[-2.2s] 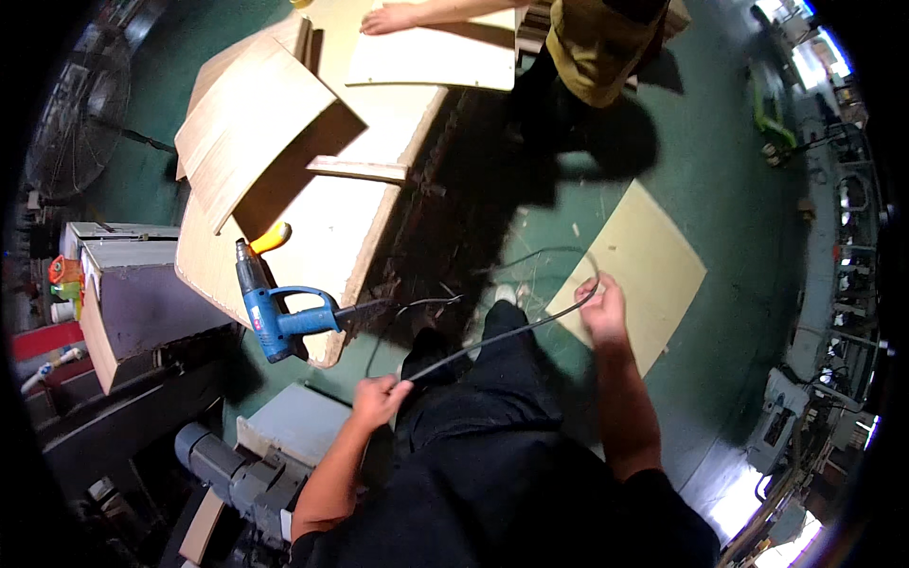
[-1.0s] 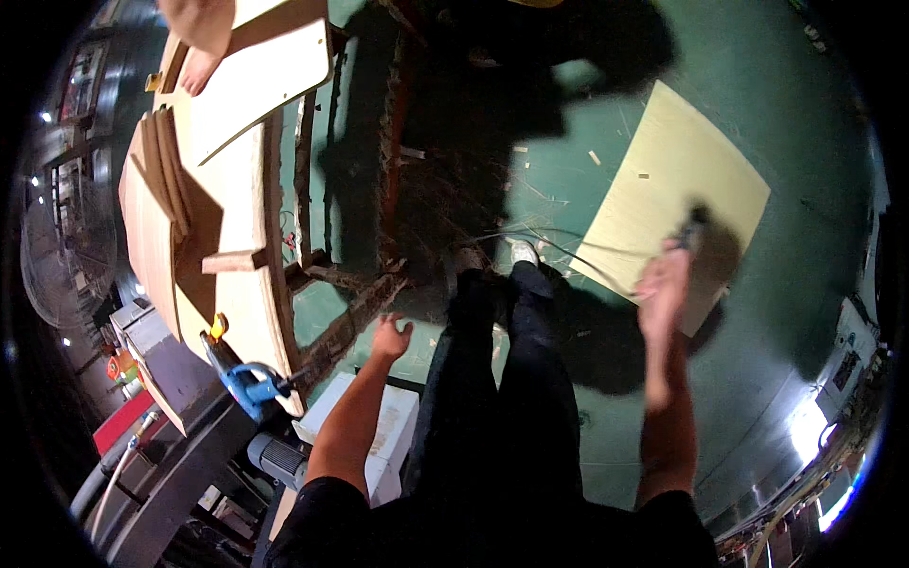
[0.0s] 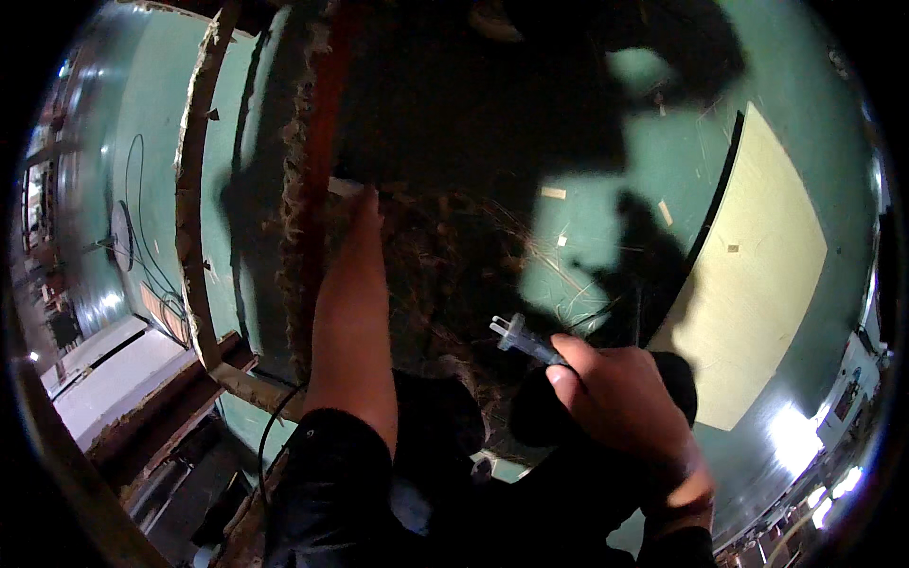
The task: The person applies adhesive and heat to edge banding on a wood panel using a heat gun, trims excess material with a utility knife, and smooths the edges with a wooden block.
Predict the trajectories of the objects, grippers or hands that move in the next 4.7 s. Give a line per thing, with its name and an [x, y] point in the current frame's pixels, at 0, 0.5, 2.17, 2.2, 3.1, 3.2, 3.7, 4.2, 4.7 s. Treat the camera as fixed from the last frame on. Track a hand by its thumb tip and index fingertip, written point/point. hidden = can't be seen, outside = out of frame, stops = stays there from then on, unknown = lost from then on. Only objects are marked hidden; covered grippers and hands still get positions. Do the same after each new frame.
black power cord with plug: [528, 344] [455, 216] [404, 176] [404, 176] [404, 169] [403, 168] [396, 178] [399, 192] [403, 181]
white power strip: [345, 187] [355, 194] [330, 189] [331, 189] [333, 183] [334, 182] [334, 188] [327, 220] [342, 214]
left hand: [371, 184]/[370, 195] [380, 219]/[387, 215] [373, 233]/[335, 222] [373, 233]/[334, 221] [374, 230]/[340, 222] [373, 228]/[340, 220] [376, 242]/[333, 213] [364, 221]/[320, 200] [381, 225]/[318, 186]
right hand: [555, 377]/[556, 352] [459, 248]/[460, 223] [404, 194]/[392, 181] [404, 194]/[392, 181] [408, 191]/[396, 176] [405, 191]/[393, 176] [402, 200]/[386, 190] [398, 217]/[372, 207] [383, 199]/[365, 179]

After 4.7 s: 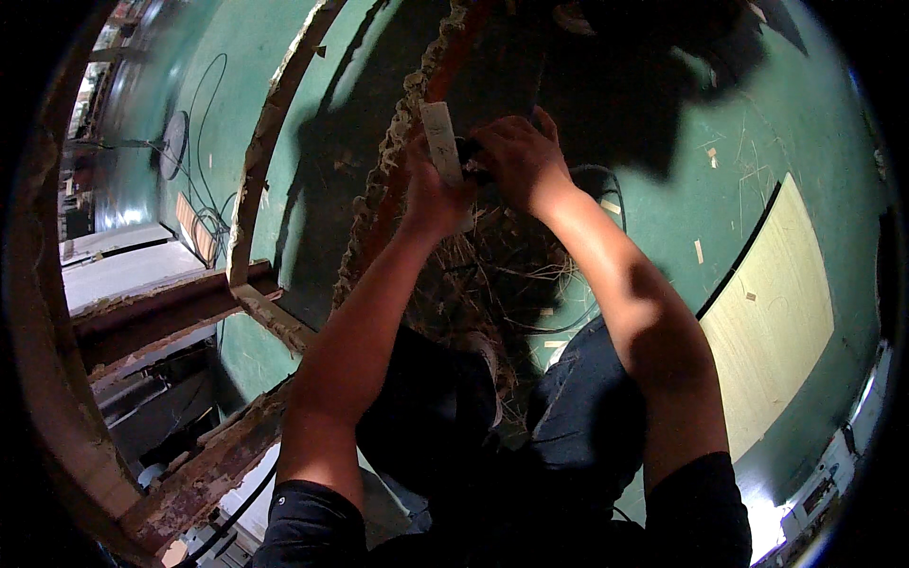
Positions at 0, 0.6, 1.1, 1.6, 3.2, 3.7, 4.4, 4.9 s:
black power cord with plug: [474, 168] [469, 170] [482, 151] [459, 156] hidden hidden hidden hidden
white power strip: [446, 159] [449, 158] [447, 146] [427, 141] [435, 162] hidden hidden hidden
left hand: [477, 179]/[433, 130] [484, 178]/[465, 146] [469, 147]/[444, 136] [437, 157]/[413, 134] [490, 194]/[484, 180] [523, 509]/[528, 485] [119, 510]/[116, 490] unknown
right hand: [488, 156]/[478, 135] [481, 160]/[474, 146] [513, 151]/[509, 132] [574, 233]/[573, 213] [556, 235]/[554, 220] outside [128, 532]/[98, 494] unknown

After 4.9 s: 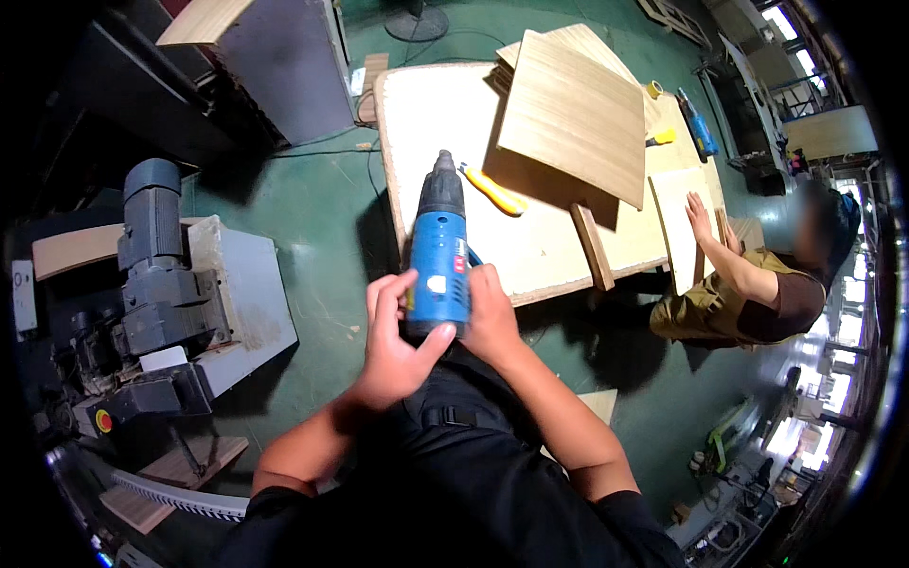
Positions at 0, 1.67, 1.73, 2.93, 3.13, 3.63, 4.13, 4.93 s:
blue heat gun: [440, 256] [565, 235] [563, 234] [595, 309] [630, 322] [628, 335] [642, 342] [662, 362]
left hand: [441, 323]/[414, 275] [504, 330]/[499, 297] [503, 328]/[498, 295] [305, 191]/[341, 172] [294, 197]/[315, 194] [395, 283]/[394, 301] [492, 217]/[490, 230] [525, 138]/[521, 138]
right hand: [451, 313]/[461, 274] [574, 304]/[532, 260] [572, 302]/[533, 261] [590, 343]/[583, 330] [619, 357]/[604, 345] [609, 370]/[606, 350] [622, 375]/[618, 354] [641, 392]/[636, 384]

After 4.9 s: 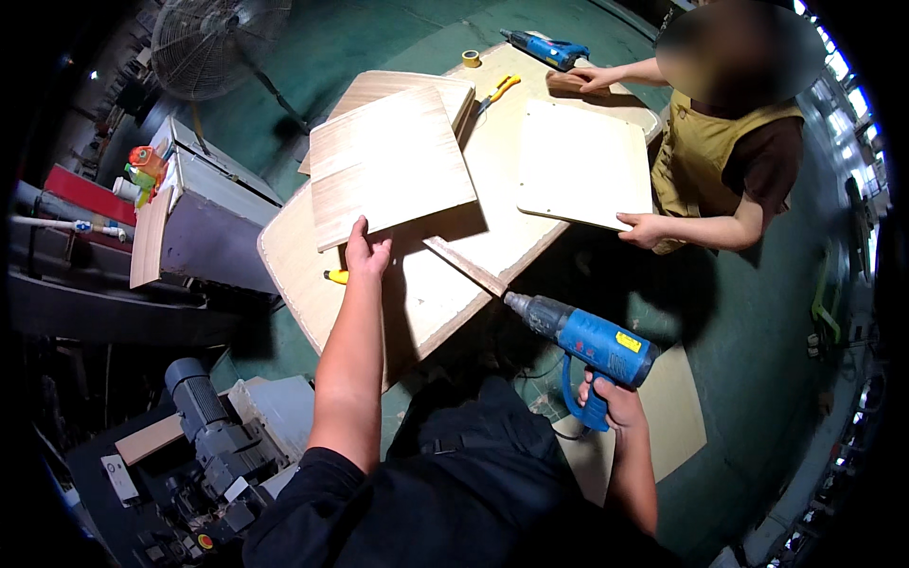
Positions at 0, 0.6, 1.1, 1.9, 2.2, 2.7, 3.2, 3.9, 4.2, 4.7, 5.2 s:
blue heat gun: [591, 341] [598, 368] [573, 359] [566, 380] [555, 380] [550, 378] [561, 386] [558, 383] [565, 385] [568, 400] [558, 416]
curved wood panel: [389, 165] [359, 142] [288, 240] [260, 304] [248, 332] [263, 412] [303, 389] [294, 373] [294, 359] [291, 298] [335, 362]
left hand: [362, 215]/[366, 213] [304, 212]/[308, 199] [250, 355]/[259, 323] [243, 420]/[247, 386] [229, 430]/[231, 402] [199, 448]/[210, 430] [225, 417]/[237, 419] [191, 388]/[200, 377] [210, 374]/[194, 355] [253, 257]/[228, 266] [302, 304]/[293, 321]
right hand: [594, 382]/[591, 373] [599, 399]/[600, 396] [578, 387]/[578, 378] [563, 401]/[565, 402] [553, 400]/[555, 400] [549, 394]/[550, 399] [556, 401]/[559, 405] [555, 400]/[558, 402] [559, 400]/[562, 403] [560, 415]/[562, 417] [552, 432]/[555, 438]

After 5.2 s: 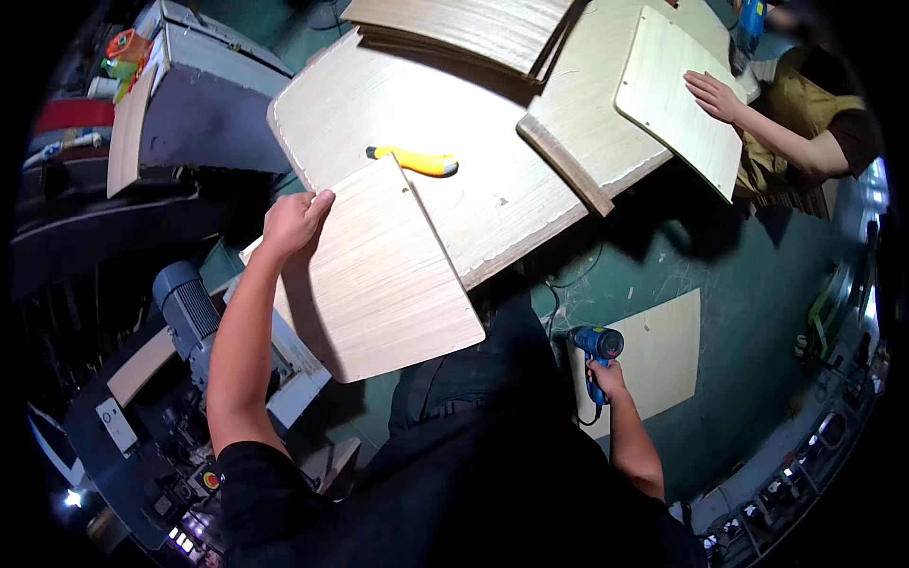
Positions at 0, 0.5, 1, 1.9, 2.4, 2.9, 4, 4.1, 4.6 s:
blue heat gun: [596, 345] [601, 334] [594, 335] [594, 336] [593, 337] [603, 327] [527, 224] [517, 211] [514, 181]
curved wood panel: [376, 273] [388, 285] [387, 252] [379, 241] [378, 260] [377, 266] [385, 255] stops
left hand: [330, 193]/[313, 214] [359, 203]/[335, 222] [372, 159]/[341, 168] [443, 182]/[454, 156] [457, 216]/[465, 184] [456, 213]/[466, 183] [433, 194]/[430, 165] stops
right hand: [589, 361]/[590, 368] [593, 353]/[594, 358] [587, 356]/[589, 362] [587, 360]/[592, 363] [585, 361]/[591, 361] [595, 350]/[603, 345] [574, 256]/[562, 233] [562, 244]/[551, 220] [560, 224]/[546, 187]

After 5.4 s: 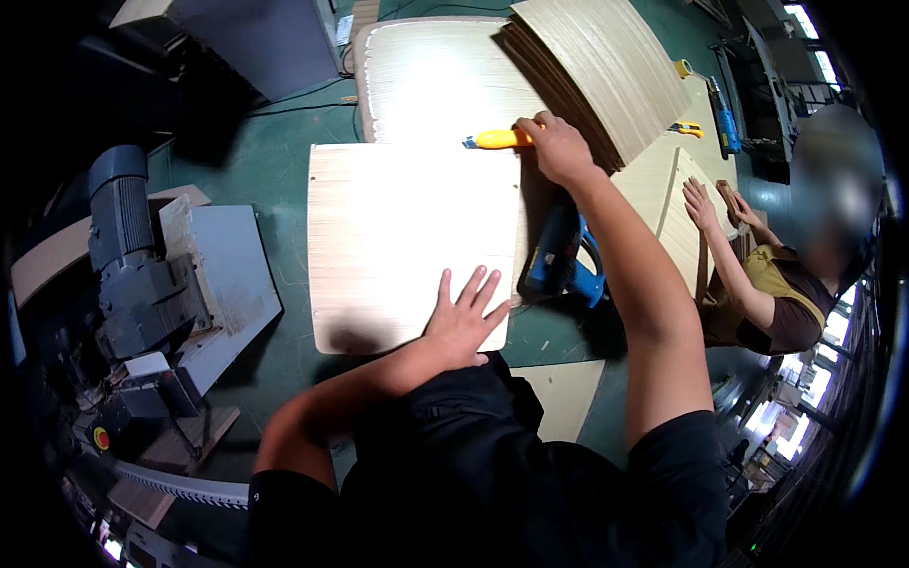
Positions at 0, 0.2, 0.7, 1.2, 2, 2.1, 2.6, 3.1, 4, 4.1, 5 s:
curved wood panel: [412, 244] [412, 247] [406, 249] [372, 255] [390, 138] [394, 135] [395, 141] [409, 137] [419, 137] [417, 137] [399, 135]
yellow utility knife: [501, 139] [506, 124] [571, 281] [494, 312] [428, 196] [431, 196] [440, 285] [439, 278] [483, 232] [474, 241] [450, 265]
left hand: [485, 356]/[507, 301] [476, 341]/[511, 305] [466, 335]/[500, 319] [390, 358]/[423, 354] [330, 228]/[373, 228] [321, 231]/[370, 223] [414, 228]/[455, 172] stops
right hand: [536, 140]/[526, 134] [537, 141]/[534, 129] [575, 302]/[564, 298] [504, 335]/[497, 333] [423, 229]/[448, 209] [426, 226]/[448, 212] [430, 312]/[450, 279] [428, 291]/[441, 281] [462, 264]/[494, 236] [457, 269]/[488, 240] [439, 268]/[454, 269]

